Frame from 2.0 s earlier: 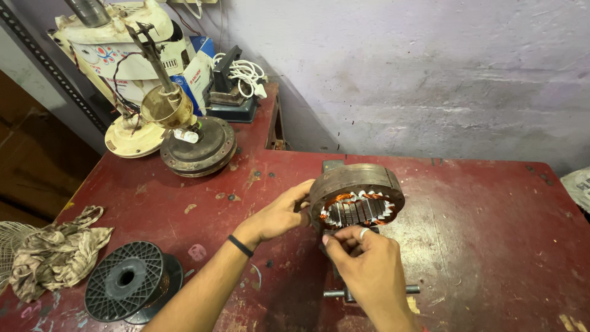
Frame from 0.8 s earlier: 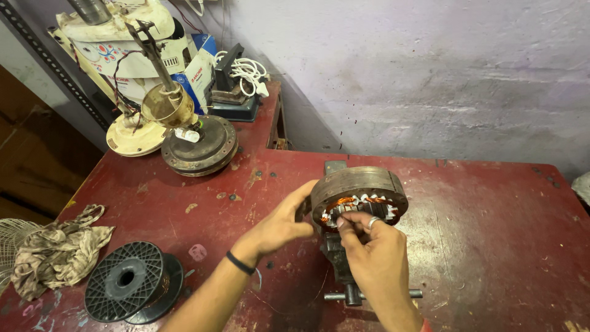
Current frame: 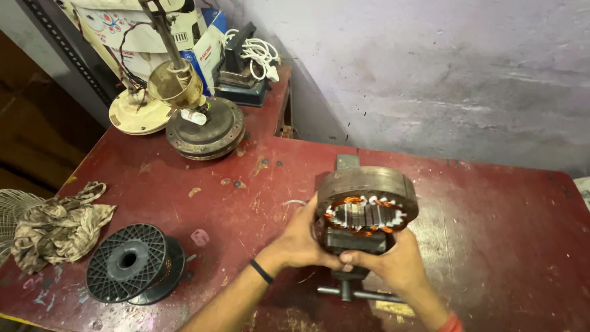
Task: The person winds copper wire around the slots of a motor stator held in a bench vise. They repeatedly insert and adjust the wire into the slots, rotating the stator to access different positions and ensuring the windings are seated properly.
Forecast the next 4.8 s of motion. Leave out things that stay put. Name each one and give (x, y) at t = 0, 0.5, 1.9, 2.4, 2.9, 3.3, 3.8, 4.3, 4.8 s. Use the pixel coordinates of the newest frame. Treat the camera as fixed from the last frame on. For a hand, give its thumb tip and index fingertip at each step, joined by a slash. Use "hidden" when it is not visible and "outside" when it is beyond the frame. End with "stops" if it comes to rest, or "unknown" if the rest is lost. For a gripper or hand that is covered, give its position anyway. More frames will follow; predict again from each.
motor stator with copper windings: (366, 201) (322, 140) (323, 140) (328, 136) (328, 137) (328, 137) (330, 136) stops
dark metal bench vise: (355, 247) (312, 189) (316, 194) stops
thin copper wire strand: hidden hidden (311, 160) (312, 155) (310, 156) (309, 161) (310, 164) (296, 208) (298, 208)
left hand: (346, 268)/(336, 189) (303, 193)/(299, 145) (313, 173)/(294, 172) (307, 167)/(291, 170) (304, 167)/(293, 171) (301, 170)/(294, 171) (302, 171)/(284, 170) (308, 172)/(308, 128) (309, 170)/(307, 128)
right hand: (344, 260)/(353, 228) (313, 190)/(322, 155) (319, 147)/(312, 141) (316, 139)/(316, 137) (340, 136)/(322, 138) (337, 136)/(318, 138) (321, 139)/(320, 132) (350, 122)/(330, 121) (344, 123)/(325, 128)

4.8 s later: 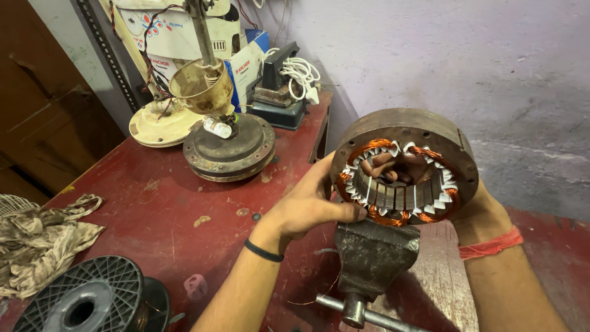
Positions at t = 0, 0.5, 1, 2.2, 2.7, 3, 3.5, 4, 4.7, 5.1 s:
thin copper wire strand: (334, 279) (333, 280) (333, 281) (375, 214) (367, 215) (368, 214) (368, 214) (366, 213) (360, 209) (348, 205)
left hand: (361, 217)/(360, 152) (358, 220)/(363, 157) (361, 218)/(368, 164) (352, 211)/(364, 162) (356, 211)/(366, 165) (354, 212)/(363, 160) (359, 216)/(368, 169) (359, 217)/(371, 161) (350, 206)/(367, 157) (336, 202)/(366, 151)
right hand: (425, 151)/(389, 156) (440, 140)/(394, 148) (509, 178)/(399, 160) (394, 228)/(400, 199) (374, 236)/(376, 224) (381, 234)/(379, 211) (371, 220)/(376, 210) (370, 223)/(375, 213) (365, 233)/(368, 213) (358, 242)/(360, 213)

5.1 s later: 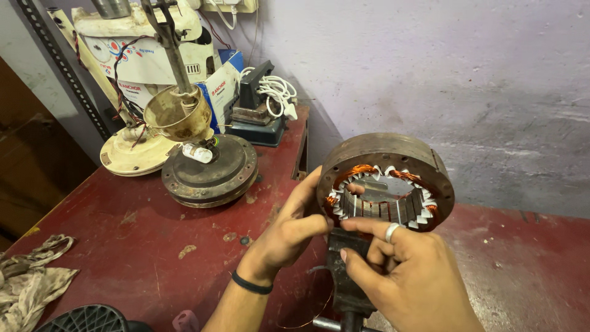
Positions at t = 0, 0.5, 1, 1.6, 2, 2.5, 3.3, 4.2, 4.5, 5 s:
thin copper wire strand: (337, 224) (354, 224) (346, 228) (353, 227) (335, 265) (313, 313) (311, 313) (359, 226) stops
left hand: (327, 225)/(350, 171) (350, 222)/(342, 168) (337, 229)/(348, 170) (351, 229)/(349, 175) (347, 226)/(346, 173) (343, 224)/(346, 165) (347, 225)/(349, 167) stops
right hand: (351, 260)/(350, 230) (532, 187)/(531, 180) (373, 249)/(370, 219) (430, 247)/(423, 233) (487, 230)/(484, 216) (477, 260)/(484, 231) (536, 208)/(574, 160) (369, 225)/(374, 192) (366, 232)/(371, 193) (370, 238)/(372, 195)

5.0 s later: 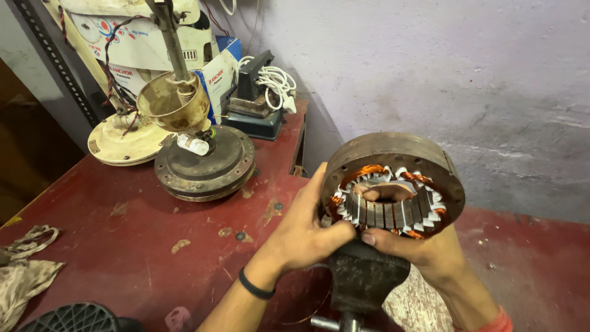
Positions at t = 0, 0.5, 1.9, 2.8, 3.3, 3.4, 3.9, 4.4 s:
thin copper wire strand: (360, 231) (312, 308) (375, 269) (386, 233) (379, 248) (377, 243) (373, 256) (376, 251)
left hand: (348, 227)/(343, 164) (343, 227)/(340, 160) (346, 229)/(351, 165) (352, 234)/(355, 167) stops
right hand: (369, 238)/(372, 196) (458, 224)/(484, 180) outside (430, 251)/(432, 250) (402, 246)/(388, 206) (396, 244)/(386, 203) (436, 258)/(441, 213) (392, 249)/(392, 231)

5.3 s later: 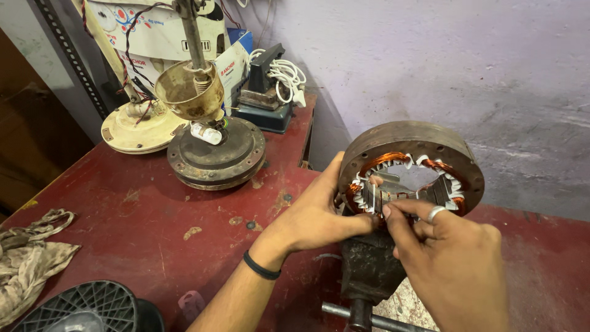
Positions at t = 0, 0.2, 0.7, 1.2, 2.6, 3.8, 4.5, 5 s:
thin copper wire strand: (383, 210) (384, 211) (388, 218) (387, 220) (384, 199) (385, 208) (378, 220) (372, 226)
left hand: (371, 224)/(374, 160) (373, 222)/(372, 158) (373, 223)/(371, 158) (374, 221)/(366, 157) (388, 200)/(362, 241) (352, 244)/(369, 234) (357, 239)/(355, 244) (372, 246)/(358, 253)
right hand: (390, 214)/(396, 205) (393, 213)/(396, 203) (408, 234)/(404, 212) (405, 245)/(401, 210) (520, 148)/(394, 190) (524, 179)/(395, 172) (506, 180)/(397, 186) (502, 178)/(396, 185)

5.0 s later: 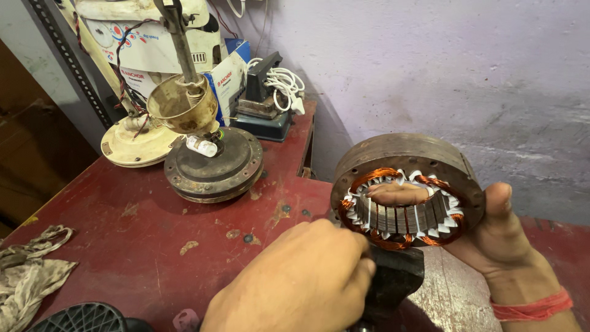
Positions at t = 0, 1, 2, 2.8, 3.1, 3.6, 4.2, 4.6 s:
thin copper wire strand: (371, 244) hidden (339, 259) (362, 227) (368, 226) (367, 232) (365, 227) (358, 225)
left hand: (371, 267)/(357, 272) (373, 249)/(315, 180) (360, 232)/(365, 175) (349, 233)/(368, 173) (362, 232)/(369, 172) (361, 234)/(366, 178) (357, 233)/(362, 177) (355, 230)/(364, 174)
right hand: (511, 190)/(398, 195) (513, 192)/(389, 181) (529, 131)/(430, 152) (375, 276)/(384, 226) (380, 276)/(382, 227) (444, 261)/(445, 234) (377, 283)/(383, 215) (365, 293)/(376, 208)

